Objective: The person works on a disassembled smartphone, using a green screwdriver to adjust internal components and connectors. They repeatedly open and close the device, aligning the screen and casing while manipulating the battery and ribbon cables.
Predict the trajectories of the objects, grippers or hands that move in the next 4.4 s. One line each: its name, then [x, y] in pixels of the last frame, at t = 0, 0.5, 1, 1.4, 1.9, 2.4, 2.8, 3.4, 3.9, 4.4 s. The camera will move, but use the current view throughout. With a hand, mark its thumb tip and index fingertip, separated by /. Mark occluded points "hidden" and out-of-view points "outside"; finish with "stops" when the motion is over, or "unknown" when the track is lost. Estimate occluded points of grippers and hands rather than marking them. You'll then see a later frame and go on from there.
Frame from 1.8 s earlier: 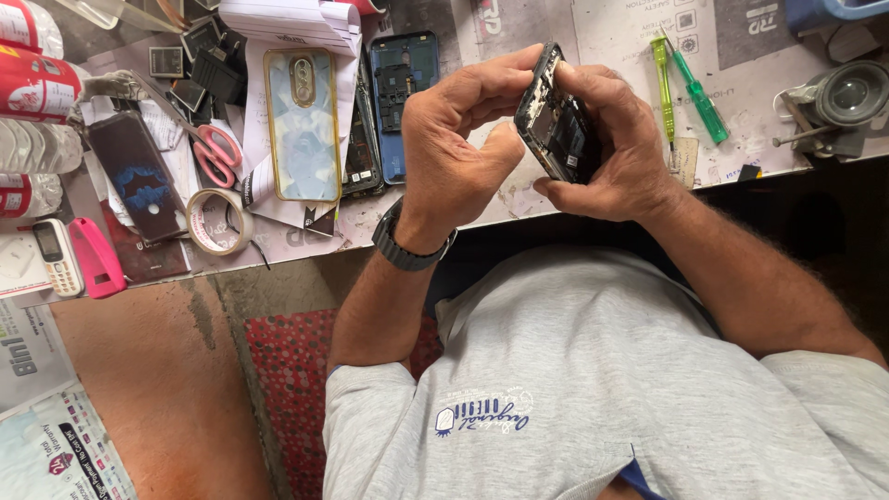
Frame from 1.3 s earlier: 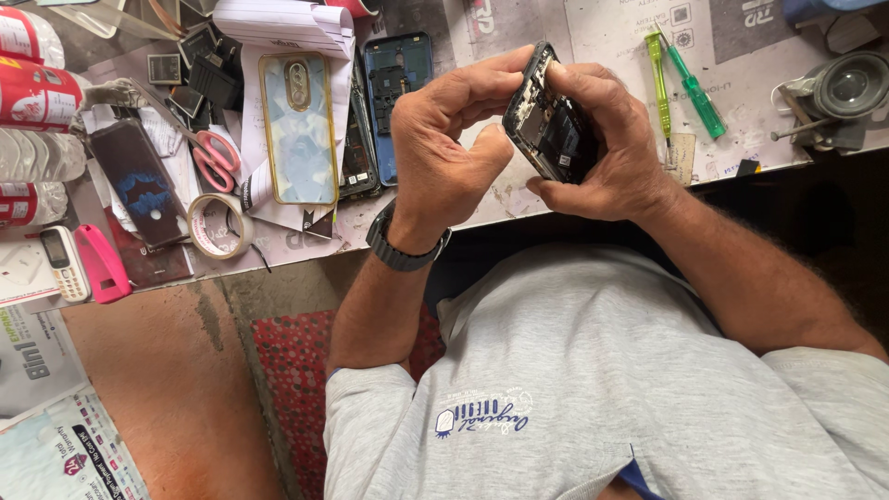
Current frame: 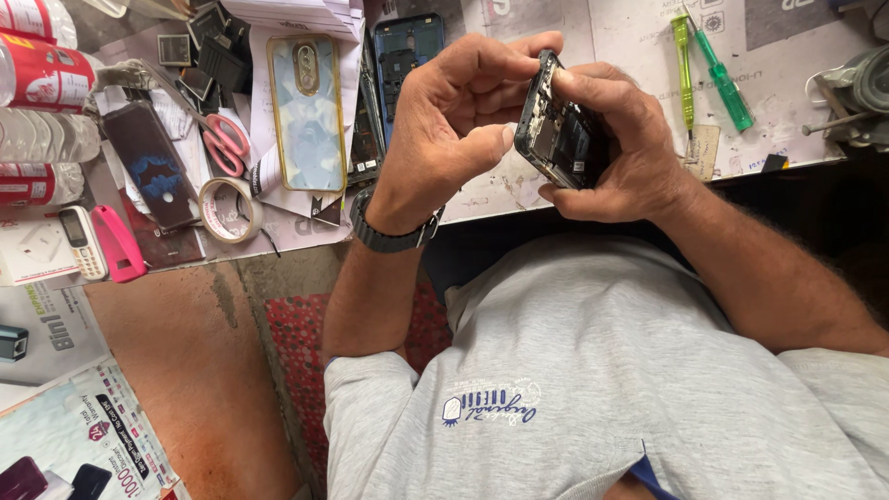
black smartphone with exposed internals: [563, 125] [561, 124] [559, 123] [557, 122] [556, 123] [577, 104] [578, 99] [580, 83] [571, 89] [570, 88]
left hand: [516, 132]/[525, 81] [513, 133]/[524, 81] [511, 132]/[526, 81] [501, 129]/[528, 76] [497, 131]/[520, 53] [521, 97]/[563, 29] [519, 93]/[562, 20] [531, 66]/outside [522, 76]/[552, 2] [526, 74]/outside
right hand: [548, 192]/[559, 82] [544, 187]/[556, 84] [545, 187]/[556, 82] [546, 185]/[556, 80] [544, 181]/[558, 82] [558, 161]/[577, 44] [557, 157]/[573, 35] [560, 137]/[580, 11] [550, 144]/[571, 22] [547, 143]/[569, 18]

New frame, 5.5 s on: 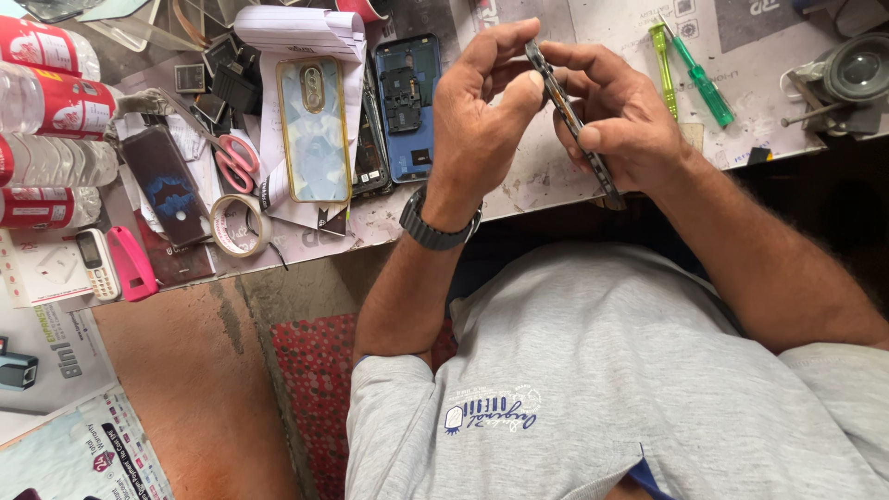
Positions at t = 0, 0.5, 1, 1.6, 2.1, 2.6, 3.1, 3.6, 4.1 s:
black smartphone with exposed internals: [569, 118] [578, 139] [573, 149] [553, 145] [546, 135] stops
left hand: [531, 78]/[535, 26] [535, 110]/[522, 68] [535, 124]/[523, 73] [511, 143]/[516, 75] [500, 135]/[510, 64] [490, 131]/[500, 73] [487, 122]/[501, 64] [484, 119]/[503, 67] [483, 114]/[501, 64]
right hand: [583, 136]/[544, 50] [602, 145]/[540, 84] [591, 162]/[538, 89] [567, 181]/[537, 85] [555, 182]/[536, 78] [538, 194]/[540, 76] stops

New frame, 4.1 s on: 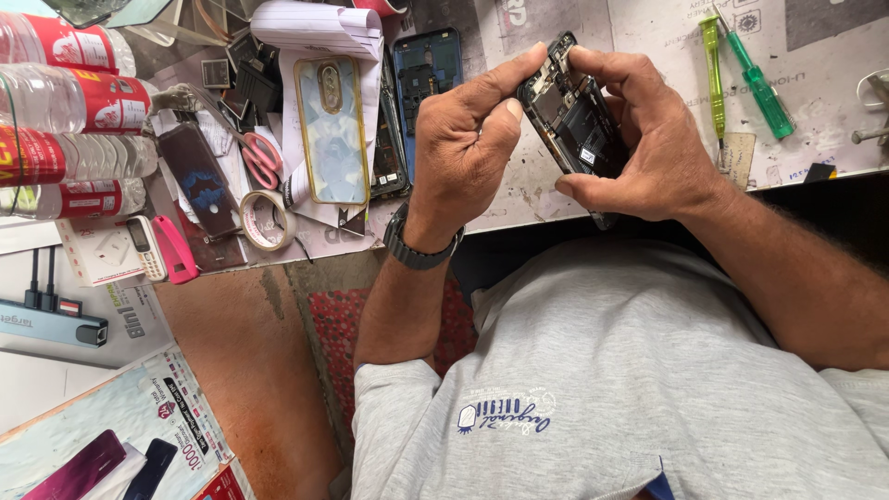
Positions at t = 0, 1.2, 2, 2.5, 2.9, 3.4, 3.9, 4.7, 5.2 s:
black smartphone with exposed internals: [575, 125] [570, 127] [577, 117] [576, 115] [584, 110] [644, 80] [669, 88] [671, 98] [676, 78]
left hand: [510, 107]/[531, 53] [501, 106]/[522, 67] [528, 124]/[527, 55] [530, 122]/[527, 55] [554, 115]/[539, 44] [563, 42]/outside [588, 33]/[593, 38] [574, 29]/[583, 50] [579, 32]/[607, 1]
right hand: [567, 183]/[576, 61] [565, 187]/[570, 66] [563, 175]/[579, 52] [564, 172]/[581, 51] [574, 162]/[582, 45] [710, 71]/[606, 45] [732, 26]/[633, 51] [746, 26]/[631, 47] [739, 31]/[626, 45]

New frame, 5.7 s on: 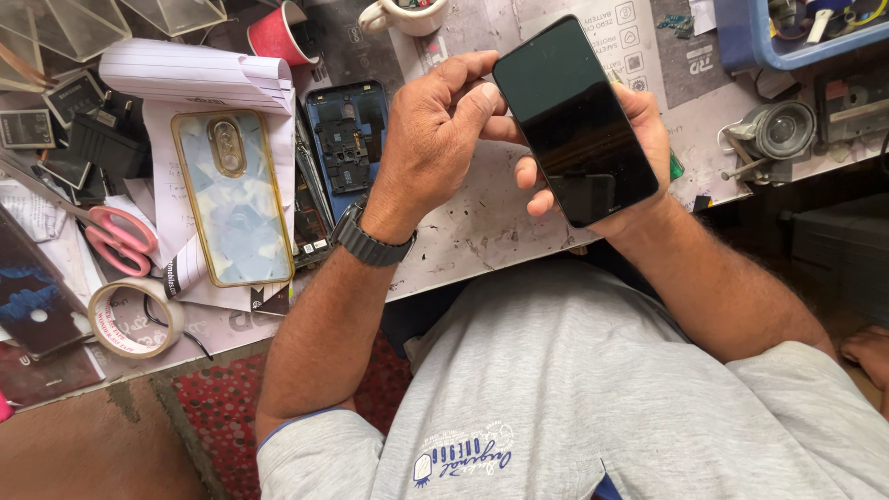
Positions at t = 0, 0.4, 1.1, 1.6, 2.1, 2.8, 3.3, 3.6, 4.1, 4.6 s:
black smartphone with exposed internals: [575, 121] [576, 121] [574, 117] [573, 117] [574, 117] [574, 118] [574, 118] [574, 118] [542, 142] [526, 141]
left hand: [485, 88]/[500, 56] [487, 86]/[502, 56] [488, 85]/[500, 51] [492, 85]/[499, 49] [492, 87]/[497, 49] [492, 88]/[498, 49] [493, 88]/[496, 49] [493, 85]/[500, 48] [484, 57]/[502, 52] [510, 72]/[520, 72]
right hand: [602, 80]/[523, 95] [609, 78]/[531, 90] [608, 76]/[540, 93] [608, 78]/[529, 83] [607, 78]/[533, 91] [611, 81]/[541, 96] [610, 78]/[534, 90] [612, 77]/[538, 90] [574, 135]/[551, 63] [602, 110]/[613, 80]

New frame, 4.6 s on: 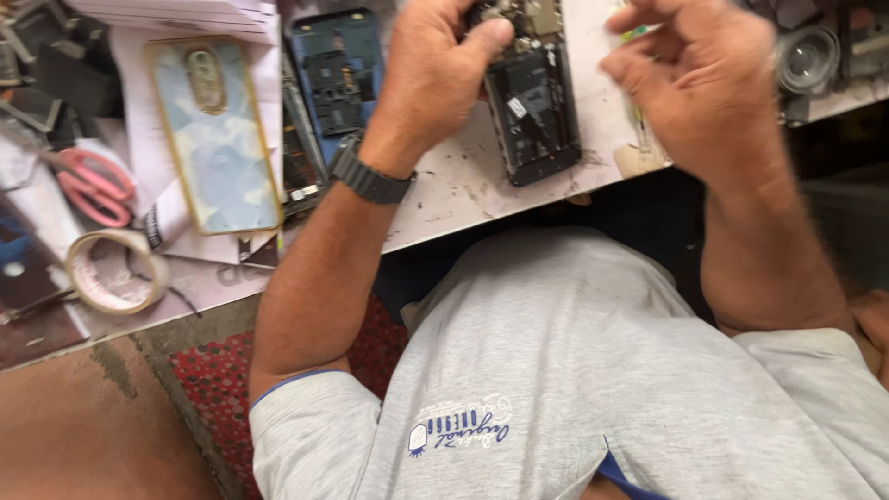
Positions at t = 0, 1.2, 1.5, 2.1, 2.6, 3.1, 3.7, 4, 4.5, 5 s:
black smartphone with exposed internals: [528, 81] [534, 98] stops
lime green precision screwdriver: [633, 97] hidden hidden hidden [664, 83] [654, 80] [650, 70] [689, 71] [622, 80] [624, 67]
right hand: [608, 56]/[621, 20] [679, 99]/[690, 126] unknown

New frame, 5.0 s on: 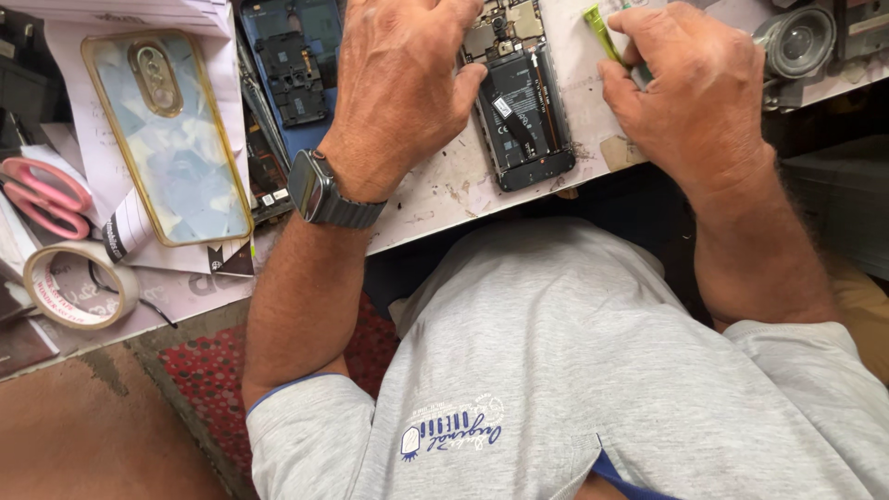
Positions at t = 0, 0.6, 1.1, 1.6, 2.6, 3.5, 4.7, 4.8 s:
black smartphone with exposed internals: [515, 86] [515, 86] [513, 78] [517, 63] [522, 80] [520, 83] stops
left hand: [477, 67]/[476, 5] [467, 49]/[467, 8] [470, 13]/[454, 19] [521, 49]/outside [514, 86]/[505, 35] [524, 87]/[510, 38] [531, 88]/[519, 27] [530, 88]/[520, 26]
right hand: [608, 60]/[621, 31] [544, 132]/[589, 49] [506, 146]/[552, 25] [510, 127]/[568, 16] [552, 42]/[555, 23] [559, 31]/[546, 13] [548, 22]/outside [548, 20]/outside

